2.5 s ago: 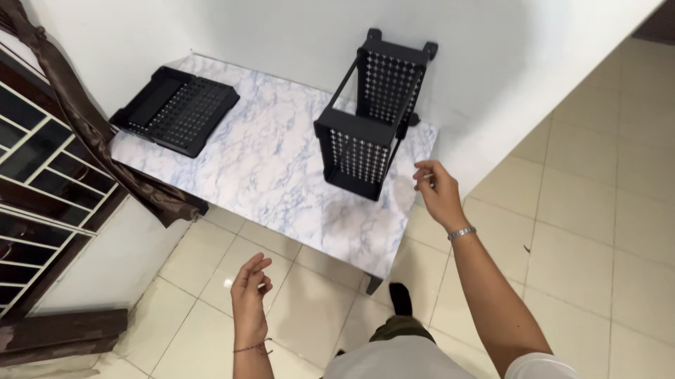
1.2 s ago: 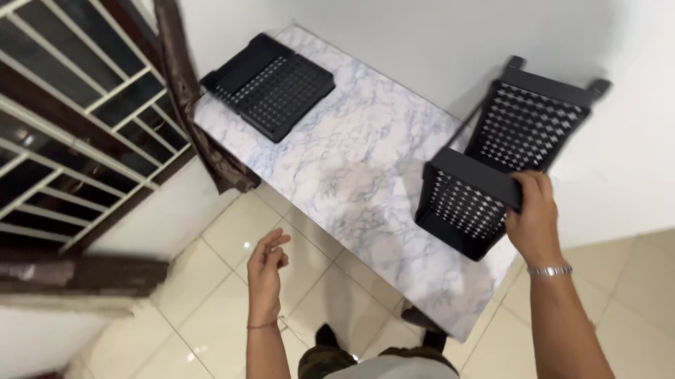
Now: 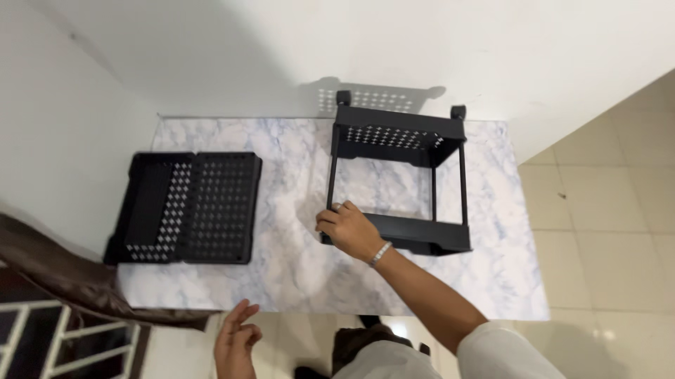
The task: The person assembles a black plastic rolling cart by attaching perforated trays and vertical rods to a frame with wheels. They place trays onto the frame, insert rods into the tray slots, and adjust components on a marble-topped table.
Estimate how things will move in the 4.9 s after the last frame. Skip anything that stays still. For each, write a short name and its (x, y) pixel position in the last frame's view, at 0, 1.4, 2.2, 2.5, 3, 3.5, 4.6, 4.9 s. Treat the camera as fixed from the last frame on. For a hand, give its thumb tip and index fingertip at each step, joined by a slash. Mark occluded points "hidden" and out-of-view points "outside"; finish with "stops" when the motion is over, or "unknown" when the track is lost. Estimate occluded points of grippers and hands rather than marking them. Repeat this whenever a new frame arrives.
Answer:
black two-tier rolling cart: (398, 181) (398, 195) (398, 195) (398, 195) (401, 172) (402, 169) (520, 213) (507, 249)
left hand: (247, 327)/(245, 303) (389, 298)/(402, 281) (395, 256)/(395, 244) (441, 200)/(438, 192) (476, 206)/(468, 202) (475, 226)/(453, 226) (474, 203)/(453, 205) (449, 251)/(445, 250)
right hand: (328, 229)/(321, 229) (504, 376)/(523, 349) outside (508, 377)/(519, 359) (492, 313)/(490, 296) (441, 256)/(461, 234) (528, 292)/(531, 251) (508, 326)/(520, 291)

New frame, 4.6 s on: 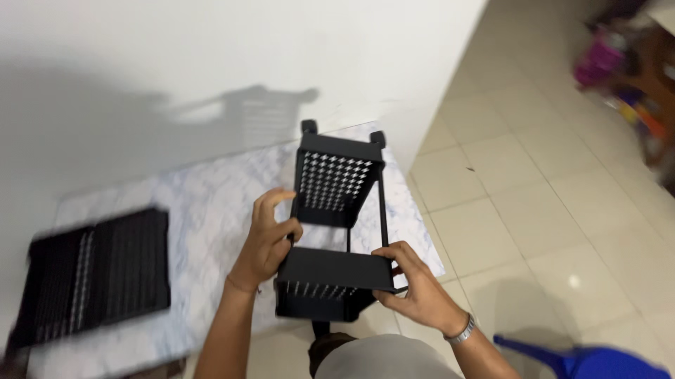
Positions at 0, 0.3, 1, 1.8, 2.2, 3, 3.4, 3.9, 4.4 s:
black two-tier rolling cart: (337, 232) (342, 264) (289, 281) (165, 352) (181, 317) (206, 253) (224, 249) (186, 276) (180, 289)
left hand: (291, 236)/(293, 237) (299, 280)/(295, 281) (294, 368)/(285, 360) outside outside (140, 322)/(148, 321) (143, 320)/(163, 326) (140, 343)/(155, 328) (164, 332)/(174, 321)
right hand: (379, 294)/(374, 256) (372, 329)/(375, 294) (261, 375)/(296, 325) (197, 354)/(187, 329) (202, 349)/(211, 331) (179, 343)/(187, 328) (187, 345)/(202, 325) (179, 351)/(185, 337) (188, 352)/(197, 338)

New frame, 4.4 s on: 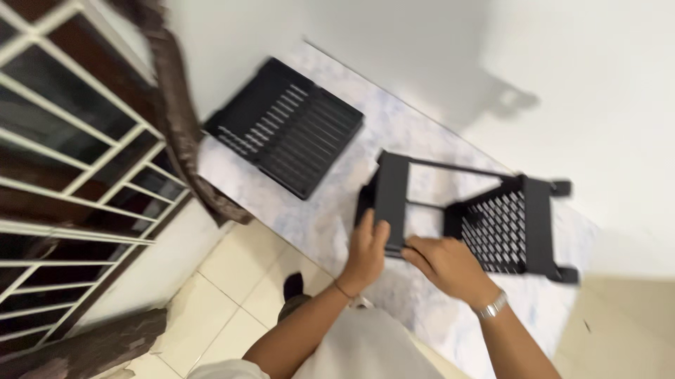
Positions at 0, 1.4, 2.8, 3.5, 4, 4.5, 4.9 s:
black two-tier rolling cart: (456, 219) (468, 233) (514, 278) (539, 299) (532, 290) (517, 295) (517, 295)
left hand: (385, 222)/(385, 218) (404, 205)/(400, 215) (464, 218)/(462, 223) (457, 217)/(458, 219) (365, 251)/(367, 243) (306, 369)/(312, 357) outside
right hand: (404, 256)/(408, 252) (417, 249)/(419, 246) (467, 261)/(476, 267) (517, 296)/(533, 288) (593, 344)/(595, 342) outside outside

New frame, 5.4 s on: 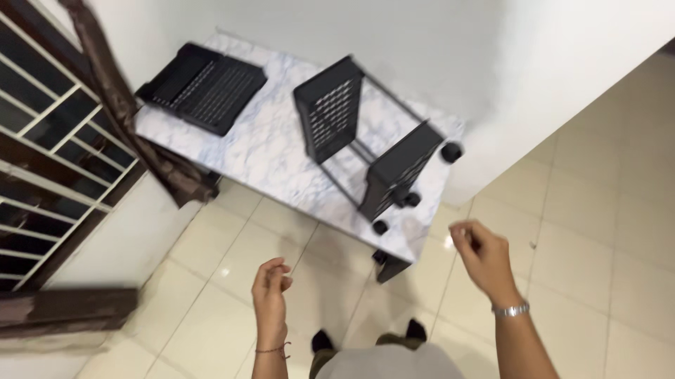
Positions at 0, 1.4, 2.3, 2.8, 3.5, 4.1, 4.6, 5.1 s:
black two-tier rolling cart: (367, 142) (399, 139) (318, 164) (323, 106) (331, 85) (338, 97) (319, 98) (319, 98)
left hand: (278, 265)/(284, 260) (452, 142)/(436, 122) (285, 250)/(289, 224) (262, 187)/(260, 174) (276, 148)/(277, 139) (288, 135)/(291, 127) (270, 148)/(273, 140) (307, 262)/(314, 264)
right hand: (455, 230)/(453, 228) (527, 235)/(525, 235) (390, 142)/(415, 92) (362, 109)/(376, 103) (326, 114)/(330, 110) (348, 169)/(364, 156) (338, 207)/(357, 195) (354, 334)/(379, 327)

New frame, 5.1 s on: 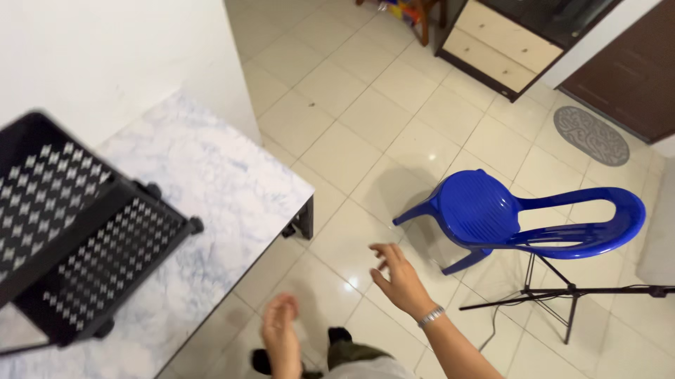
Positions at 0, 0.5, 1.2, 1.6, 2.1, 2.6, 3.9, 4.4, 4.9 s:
black two-tier rolling cart: (74, 237) (74, 237) (74, 237) (74, 237) (88, 217) (84, 204) (96, 223) (89, 218) (78, 222)
left hand: (286, 304)/(288, 297) (251, 311)/(250, 304) (108, 363)/(124, 347) outside (18, 308)/(12, 298) (50, 306)/(45, 304) (69, 310)/(62, 311) (55, 317)/(49, 320) (58, 321)/(42, 332)
right hand: (371, 270)/(371, 245) (393, 299)/(396, 278) (258, 284)/(258, 267) (161, 318)/(157, 311) (45, 309)/(44, 310) (59, 317)/(61, 310) (64, 323)/(68, 327) (65, 334)/(69, 337) (45, 360)/(42, 343)

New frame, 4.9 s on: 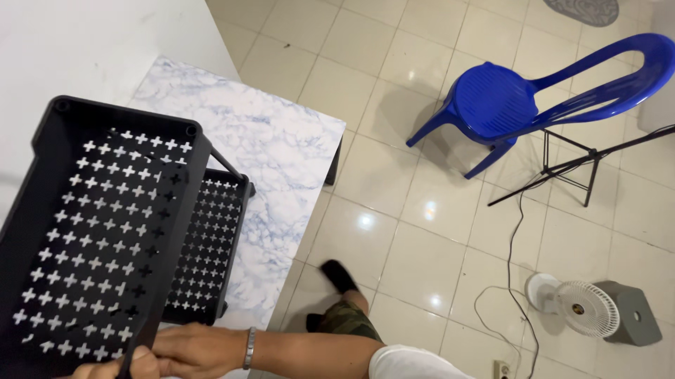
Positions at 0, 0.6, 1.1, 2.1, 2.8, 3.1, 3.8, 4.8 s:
black two-tier rolling cart: (121, 242) (114, 264) (161, 254) (114, 336) (144, 332) stops
left hand: (152, 337)/(141, 351) outside outside outside outside outside (393, 295)/(392, 286) (388, 164)/(389, 158)
right hand: (156, 373)/(142, 360) outside outside outside/(221, 348) outside/(251, 344) (287, 370)/(281, 339) (516, 251)/(511, 240) (450, 196)/(444, 189)

